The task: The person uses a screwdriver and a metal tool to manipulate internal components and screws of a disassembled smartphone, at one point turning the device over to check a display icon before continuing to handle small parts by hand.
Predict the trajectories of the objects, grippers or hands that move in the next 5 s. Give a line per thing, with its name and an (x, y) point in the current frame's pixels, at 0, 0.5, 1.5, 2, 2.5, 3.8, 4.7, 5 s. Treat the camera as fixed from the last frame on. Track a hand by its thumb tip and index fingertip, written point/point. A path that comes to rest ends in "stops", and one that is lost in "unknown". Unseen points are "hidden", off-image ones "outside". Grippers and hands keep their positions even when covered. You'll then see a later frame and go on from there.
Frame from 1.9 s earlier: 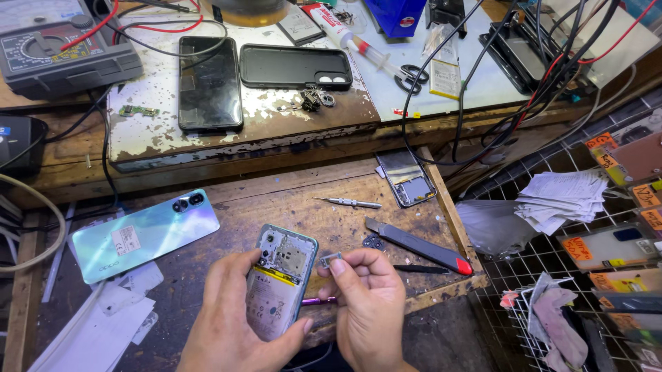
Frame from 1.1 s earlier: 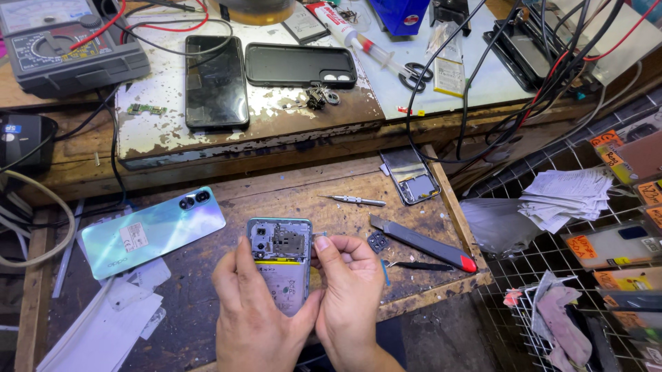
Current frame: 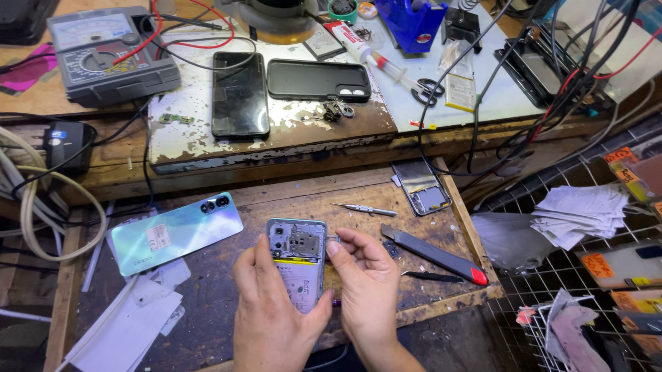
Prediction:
opened teal smartphone without back cover: (296, 271) (299, 270) (295, 277) (289, 300) (291, 313) (289, 319) (297, 310) (294, 303)
small SIM card tray: (332, 240) (337, 247) (341, 230) hidden hidden hidden (343, 256) (346, 260)
left hand: (328, 295)/(257, 231) (329, 300)/(266, 227) (315, 308)/(303, 244) (293, 316)/(318, 289) (296, 328)/(326, 300) (296, 332)/(310, 328) (296, 344)/(306, 279) (304, 343)/(303, 265)
right hand: (333, 248)/(341, 230) (342, 256)/(339, 241) (348, 252)/(339, 235) (336, 262)/(339, 250) (347, 276)/(339, 270) (343, 286)/(334, 281) (352, 258)/(354, 243) (355, 263)/(352, 244)

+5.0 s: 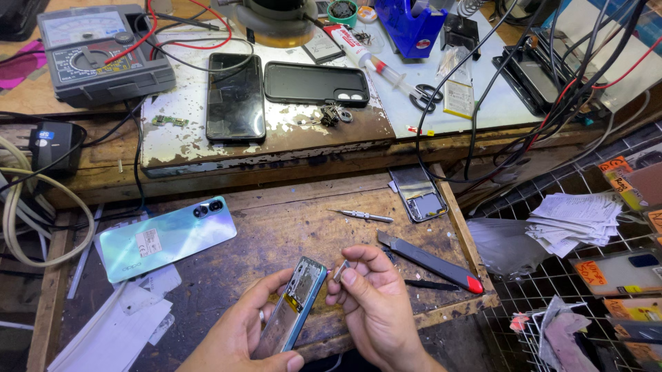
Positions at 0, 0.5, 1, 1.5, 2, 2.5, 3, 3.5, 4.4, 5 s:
opened teal smartphone without back cover: (289, 313) (265, 305) (256, 305) (269, 340) (263, 299) (271, 302) (271, 299) (267, 303) stops
small SIM card tray: (340, 270) (355, 262) (349, 246) (337, 254) (327, 271) (314, 266) (313, 257) (309, 259) (309, 267) (307, 266)
left hand: (298, 355)/(297, 274) (234, 283)/(291, 268) (226, 296)/(270, 260) (224, 367)/(290, 303) (287, 307)/(245, 233) (292, 298)/(246, 238) (283, 289)/(232, 243) (280, 289)/(238, 242) (279, 295)/(236, 248) (279, 295)/(235, 249)
right hand: (349, 273)/(347, 253) (362, 266)/(363, 243) (349, 252)/(346, 232) (338, 260)/(337, 244) (336, 275)/(341, 262) (323, 271)/(325, 248) (315, 266)/(320, 245) (314, 272)/(313, 248) (316, 278)/(309, 261) (314, 276)/(307, 260)

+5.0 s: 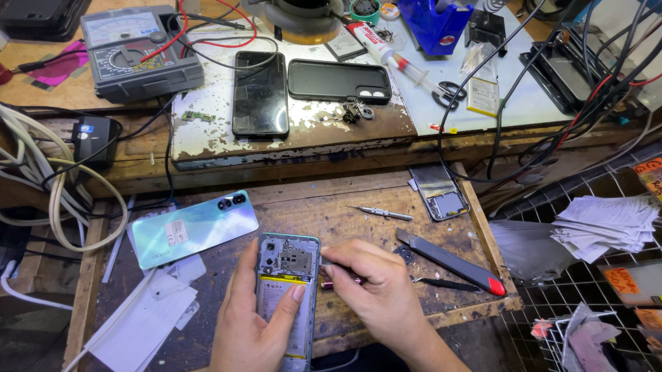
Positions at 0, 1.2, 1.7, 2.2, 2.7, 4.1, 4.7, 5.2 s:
left hand: (297, 287)/(255, 241) (299, 284)/(257, 235) (296, 284)/(255, 238) (298, 286)/(243, 241) (299, 286)/(246, 240) (297, 286)/(241, 240) (289, 284)/(245, 236) (289, 293)/(284, 250)
right hand: (332, 270)/(325, 253) (332, 268)/(329, 253) (329, 266)/(332, 241) (330, 259)/(323, 256) (331, 258)/(323, 258) (329, 257)/(317, 257) (329, 259)/(318, 246) (328, 273)/(318, 251)

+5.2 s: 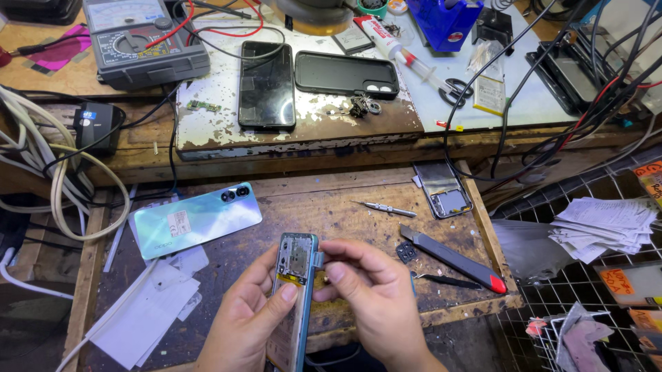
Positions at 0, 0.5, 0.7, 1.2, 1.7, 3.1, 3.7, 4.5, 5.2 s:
opened teal smartphone without back cover: (293, 300) (296, 300) (295, 299) (292, 298) (290, 295) (283, 289) (281, 284) stops
left hand: (294, 288)/(288, 244) (300, 290)/(289, 242) (303, 290)/(287, 241) (304, 288)/(254, 241) (302, 289)/(254, 242) (320, 300)/(244, 235) (310, 291)/(248, 223) stops
right hand: (334, 269)/(324, 247) (337, 258)/(331, 255) (337, 257)/(332, 256) (332, 258)/(325, 259) (332, 259)/(323, 263) (328, 257)/(323, 255) (324, 252)/(322, 256) stops

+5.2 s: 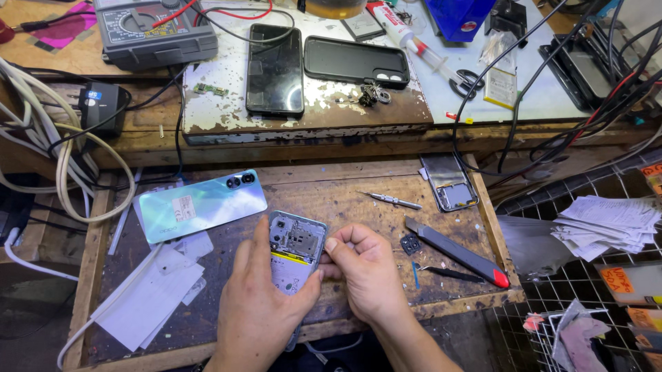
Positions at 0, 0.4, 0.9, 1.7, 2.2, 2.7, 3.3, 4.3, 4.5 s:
opened teal smartphone without back cover: (291, 271) (290, 273) (292, 272) (292, 271) (293, 273) (293, 273) (283, 295) (282, 337) (286, 339)
small SIM card tray: hidden hidden hidden hidden hidden hidden (330, 254) (331, 275) (326, 283)
left hand: (316, 279)/(260, 213) (314, 282)/(261, 213) (316, 282)/(263, 214) (316, 282)/(264, 212) (314, 282)/(264, 212) (315, 283)/(266, 213) (311, 288)/(268, 233) (299, 310)/(301, 354) (299, 310)/(305, 364)
right hand: (330, 242)/(329, 247) (332, 243)/(331, 248) (333, 245)/(331, 248) (332, 241)/(326, 249) (332, 240)/(327, 246) (335, 243)/(329, 251) (346, 250)/(339, 252) (343, 279)/(340, 272) (336, 286)/(334, 278)

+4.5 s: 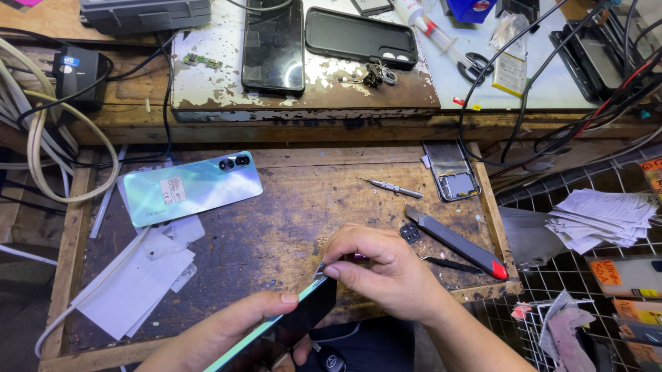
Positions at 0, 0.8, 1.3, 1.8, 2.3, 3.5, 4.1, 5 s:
opened teal smartphone without back cover: (277, 327) (272, 331) (271, 335) (269, 336) (275, 339) (301, 294) stops
small SIM card tray: (322, 270) (323, 281) (321, 283) (320, 283) (324, 289) (338, 270) (354, 272) (348, 283)
left hand: (292, 297)/(297, 352) (299, 300)/(321, 350) (296, 304)/(301, 351) (298, 304)/(298, 356) (297, 310)/(303, 351) (307, 315)/(300, 244) (325, 310)/(294, 242) (333, 317)/(274, 236)
right hand: (331, 273)/(330, 265) (332, 286)/(332, 279) (334, 291)/(332, 285) (333, 289)/(331, 282) (333, 295)/(332, 287) (345, 275)/(340, 254) (359, 288)/(363, 263) (345, 289)/(352, 271)

